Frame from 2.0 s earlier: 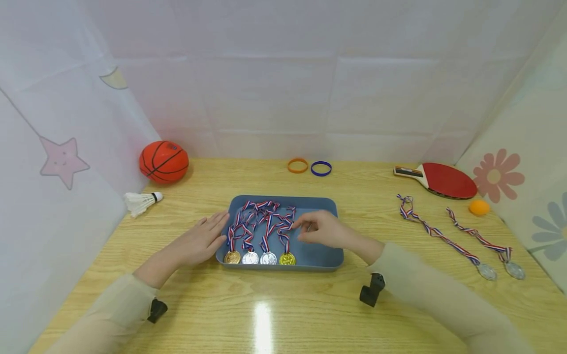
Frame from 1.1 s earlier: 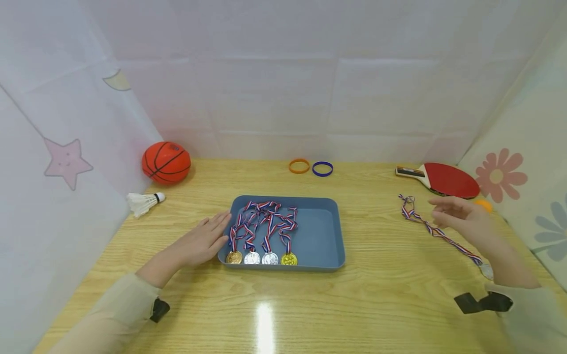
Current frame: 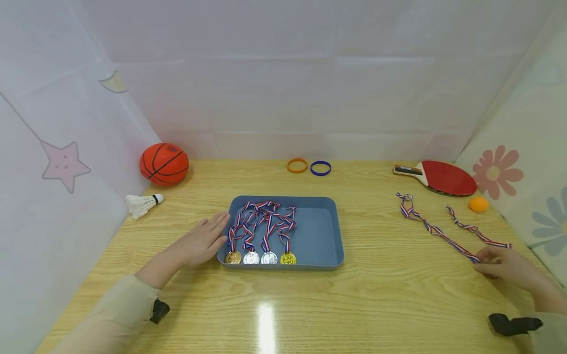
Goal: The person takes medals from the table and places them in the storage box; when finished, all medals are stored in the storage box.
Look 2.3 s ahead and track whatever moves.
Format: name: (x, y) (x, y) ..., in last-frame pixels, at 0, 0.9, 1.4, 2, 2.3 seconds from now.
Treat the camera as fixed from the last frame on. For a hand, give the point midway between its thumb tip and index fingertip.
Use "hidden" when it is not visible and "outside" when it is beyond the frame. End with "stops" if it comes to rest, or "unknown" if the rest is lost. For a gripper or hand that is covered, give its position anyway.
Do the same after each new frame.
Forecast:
silver medal with striped ribbon: (485, 268) (473, 246) (456, 218) (428, 180) (403, 162)
right hand: (466, 264) (454, 229) (442, 201) (409, 163) (384, 145)

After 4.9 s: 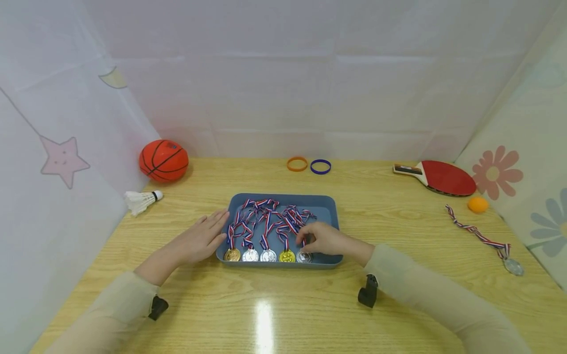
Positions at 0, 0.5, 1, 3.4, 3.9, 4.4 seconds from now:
silver medal with striped ribbon: (514, 266) (514, 266) (514, 266) (502, 263) (498, 236) hidden
right hand: (293, 249) (306, 232) (368, 207) (491, 255) (481, 223) unknown

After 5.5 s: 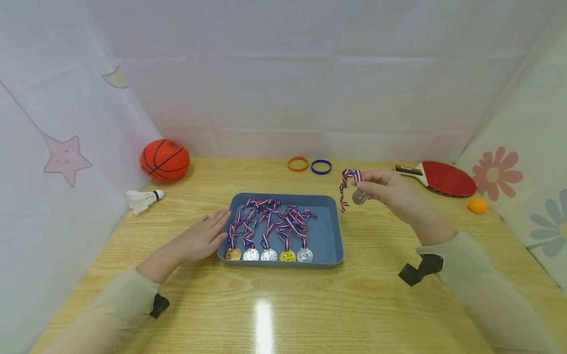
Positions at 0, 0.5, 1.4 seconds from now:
silver medal with striped ribbon: (360, 196) (334, 219) (327, 256)
right hand: (349, 186) (321, 211) (320, 248)

